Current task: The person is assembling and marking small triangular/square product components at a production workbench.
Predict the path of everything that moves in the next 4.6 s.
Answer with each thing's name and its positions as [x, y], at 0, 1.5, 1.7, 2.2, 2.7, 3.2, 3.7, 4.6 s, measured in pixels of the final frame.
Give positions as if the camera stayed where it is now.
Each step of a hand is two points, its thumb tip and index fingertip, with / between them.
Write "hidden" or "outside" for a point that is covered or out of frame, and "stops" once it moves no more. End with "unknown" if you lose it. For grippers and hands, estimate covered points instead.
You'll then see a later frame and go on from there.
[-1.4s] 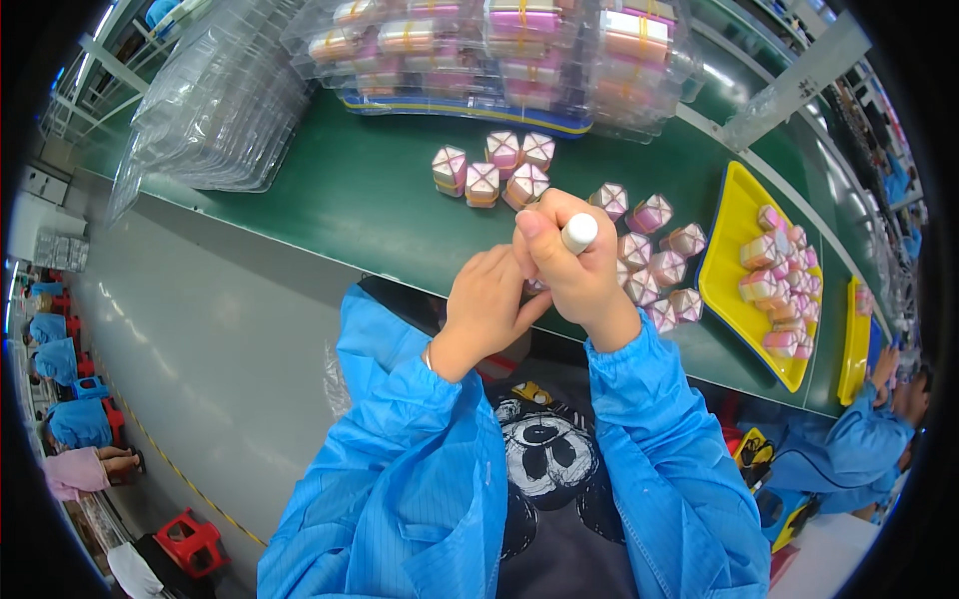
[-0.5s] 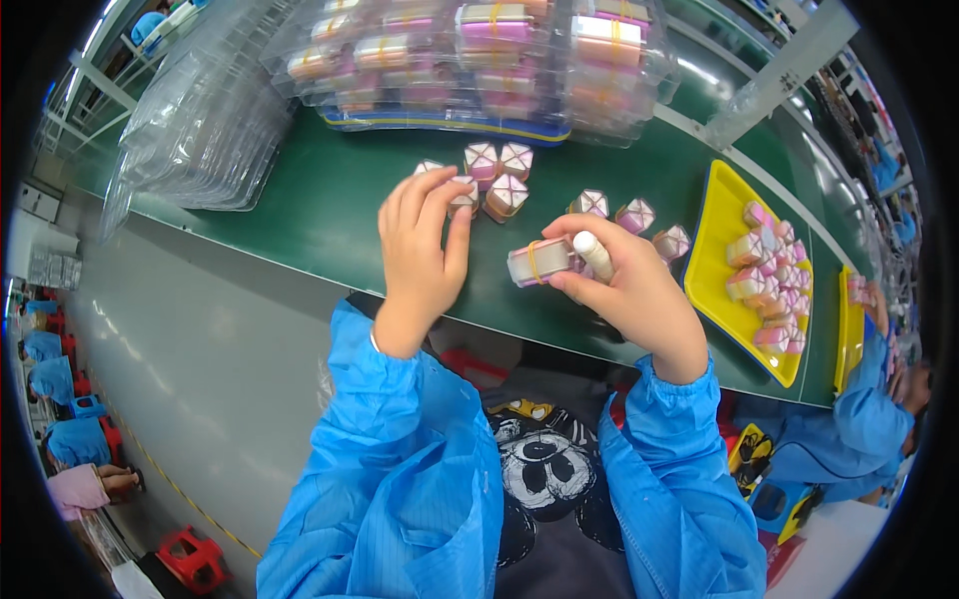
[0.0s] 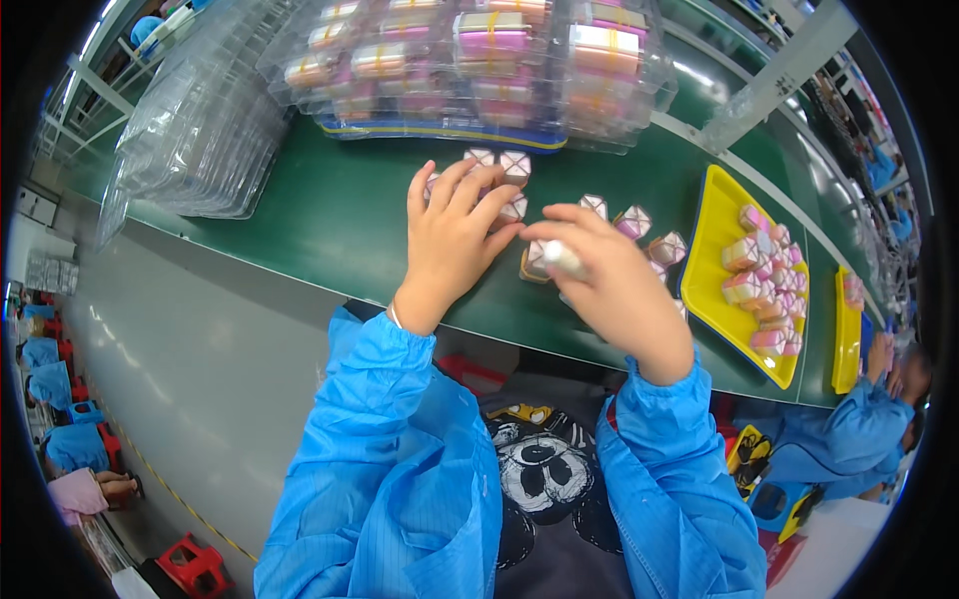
white-capped glue applicator: [560, 258] [548, 259] [535, 265] [709, 237] [518, 264] [543, 301] [583, 294] [490, 226]
banded bundle of pink triangular pieces: [511, 207] [501, 305] [500, 306] [507, 298] [481, 307] [519, 290] stops
banded bundle of pink triangular pieces: [514, 168] [514, 168] [514, 168] [514, 168] [514, 168] [514, 168] [506, 179] [479, 282]
left hand: [514, 225]/[512, 188] [523, 316]/[507, 281] [519, 317]/[506, 280] [525, 319]/[507, 277] [396, 282]/[468, 249] [493, 209]/[483, 163] [505, 200]/[503, 159] [489, 304]/[477, 264]
right hand: [558, 259]/[542, 229] [478, 253]/[501, 278] [474, 256]/[503, 281] [649, 206]/[633, 231] [487, 272]/[502, 279] [549, 307]/[523, 278] [553, 295]/[544, 247] [432, 231]/[433, 242]

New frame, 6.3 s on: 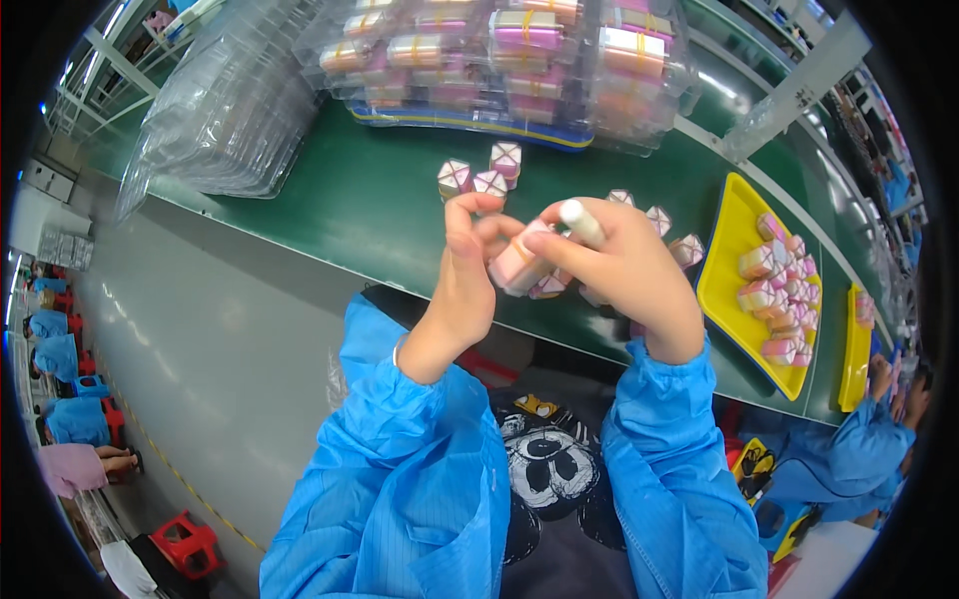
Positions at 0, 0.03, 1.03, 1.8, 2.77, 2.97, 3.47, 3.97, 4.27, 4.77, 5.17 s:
white-capped glue applicator: [581, 223] [592, 223] [642, 238] [534, 224] [654, 192] [543, 203] [554, 219] [635, 186] [535, 201] [514, 217] [514, 222]
banded bundle of pink triangular pieces: [521, 261] [527, 252] [550, 204] stops
banded bundle of pink triangular pieces: [489, 187] [489, 187] [494, 267] [501, 280] [478, 274] [482, 267] [515, 225] stops
banded bundle of pink triangular pieces: [454, 180] [454, 180] [454, 180] [454, 180] [454, 180] [454, 180] [454, 180] [480, 261] [487, 270] stops
left hand: [440, 227]/[501, 201] [452, 225]/[494, 196] [515, 292]/[503, 245] [522, 291]/[507, 252] [452, 261]/[492, 239] [381, 226]/[475, 214] [461, 196]/[421, 152] [495, 280]/[480, 238] [512, 284]/[486, 253] [511, 284]/[481, 266] [509, 286]/[481, 270]
right hand: [533, 239]/[539, 239] [543, 238]/[547, 230] [639, 196]/[594, 179] [468, 227]/[489, 251] [594, 177]/[588, 189] [500, 205]/[507, 216] [532, 235]/[519, 205] [557, 155]/[530, 142] [476, 184]/[454, 181] [449, 215]/[461, 235] [455, 216]/[485, 240]

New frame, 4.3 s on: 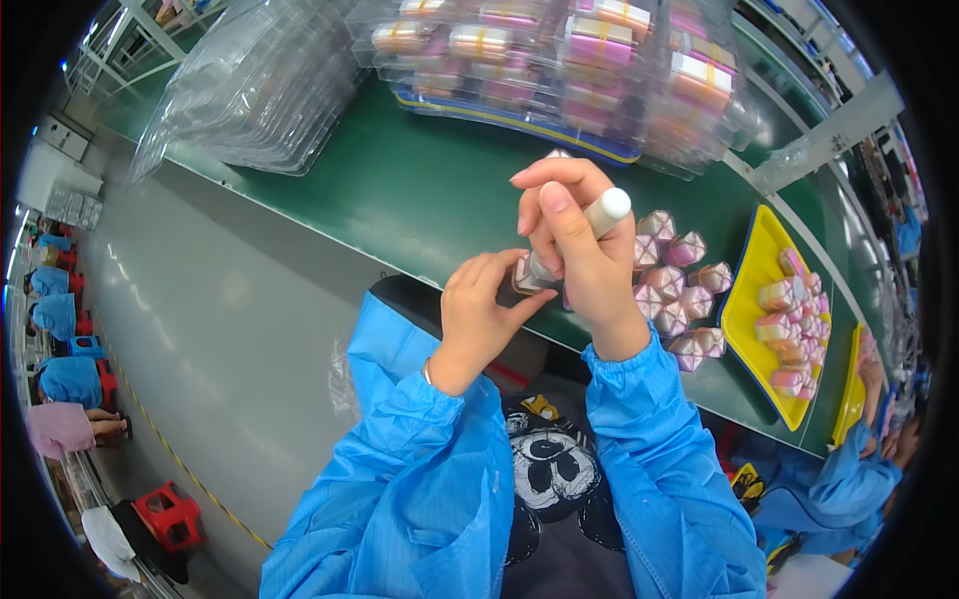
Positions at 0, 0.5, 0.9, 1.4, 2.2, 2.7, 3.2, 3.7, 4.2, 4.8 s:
white-capped glue applicator: [599, 217] [570, 229] [566, 232] [688, 240] [587, 241] [527, 238] [702, 247] [587, 242] [569, 253] [561, 252]
banded bundle of pink triangular pieces: [526, 276] [526, 281] [523, 282] [522, 277] [539, 250] [532, 233] [525, 220] stops
banded bundle of pink triangular pieces: [557, 156] [557, 156] [557, 156] [557, 156] [557, 156] [528, 159] [526, 288] [529, 290] stops
left hand: [543, 291]/[522, 258] [542, 290]/[516, 270] [540, 292]/[515, 274] [545, 300]/[519, 258] [487, 174]/[491, 159] [530, 185]/[517, 144] [534, 308]/[520, 266] [544, 306]/[531, 266] [544, 304]/[528, 275] [542, 302]/[530, 275]
right hand: [544, 192]/[518, 184] [505, 219]/[512, 240] [507, 219]/[534, 247] [657, 191]/[647, 221] [561, 259]/[547, 229] [548, 253]/[524, 228] [658, 204]/[629, 184] [527, 235]/[517, 239] [500, 252]/[523, 273] [503, 249]/[526, 273]

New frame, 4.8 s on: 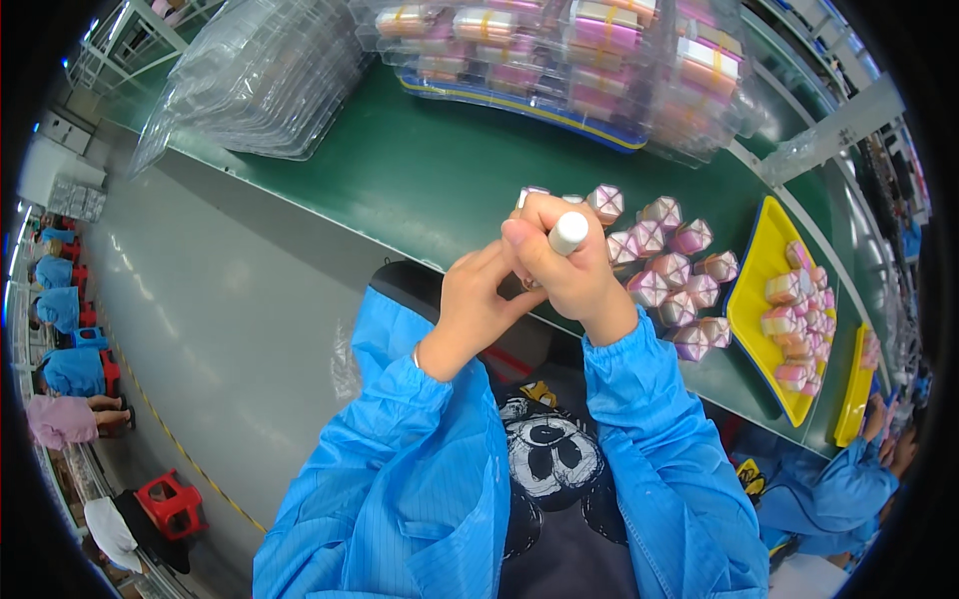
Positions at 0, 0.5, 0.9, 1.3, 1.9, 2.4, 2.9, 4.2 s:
white-capped glue applicator: [566, 234] [705, 213] [695, 270] [778, 337] [792, 327] [787, 340] [780, 333] [769, 326]
banded bundle of pink triangular pieces: [569, 217] [569, 217] [569, 217] [569, 217] [549, 88] [587, 21] outside outside
banded bundle of pink triangular pieces: [530, 199] [530, 199] [530, 199] [530, 199] [493, 76] [558, 1] outside outside
banded bundle of pink triangular pieces: [529, 279] [537, 281] [626, 277] [742, 281] [764, 276] [769, 285] [760, 285] [743, 283]
left hand: [546, 287]/[535, 259] [485, 239]/[547, 243] [501, 264]/[514, 189] [556, 264]/[554, 185] [544, 116]/[533, 52] outside outside [599, 302]/[628, 245]
right hand: [507, 230]/[530, 256] [646, 204]/[632, 208] [632, 281]/[628, 240] [716, 320]/[751, 286] [751, 306]/[767, 264] [754, 315]/[770, 279] [752, 312]/[766, 279] [740, 303]/[751, 269]

